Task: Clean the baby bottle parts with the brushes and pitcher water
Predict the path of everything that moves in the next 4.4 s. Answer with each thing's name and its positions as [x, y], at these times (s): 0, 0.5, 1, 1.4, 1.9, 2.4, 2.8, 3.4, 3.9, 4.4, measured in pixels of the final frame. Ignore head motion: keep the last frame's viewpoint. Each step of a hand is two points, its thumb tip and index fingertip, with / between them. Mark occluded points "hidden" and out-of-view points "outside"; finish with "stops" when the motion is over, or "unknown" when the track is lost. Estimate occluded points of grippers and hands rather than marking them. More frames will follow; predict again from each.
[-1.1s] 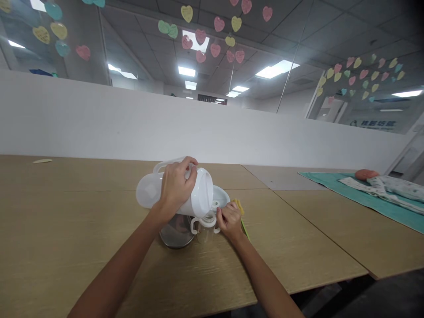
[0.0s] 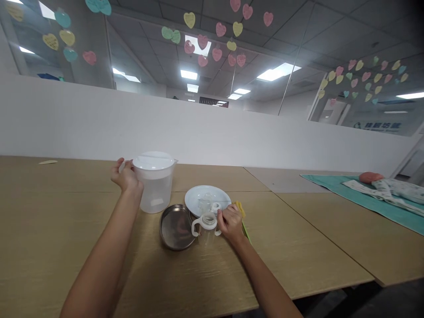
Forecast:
yellow sponge bottle brush with green handle: [242, 220] [242, 220] [242, 220] [242, 220] [242, 220] [242, 220] [243, 217] [254, 194] [229, 191] [228, 190]
thin clear bottle straw: hidden hidden hidden hidden hidden hidden [202, 179] [203, 179] [216, 177] [206, 176]
left hand: [131, 164]/[125, 160] [133, 166]/[128, 164] [130, 150]/[134, 148] [207, 195]/[212, 199] [208, 205]/[216, 206] [211, 198]/[213, 200] [204, 178]/[204, 176] [199, 176]/[202, 174] [213, 177]/[215, 176] [205, 175]/[207, 175]
right hand: [219, 211]/[222, 224] [219, 211]/[223, 223] [242, 200]/[238, 209] [243, 199]/[238, 207] [244, 200]/[238, 206] [242, 202]/[239, 208] [239, 210]/[241, 213] [252, 205]/[253, 199] [235, 204]/[231, 190] [231, 203]/[228, 192]

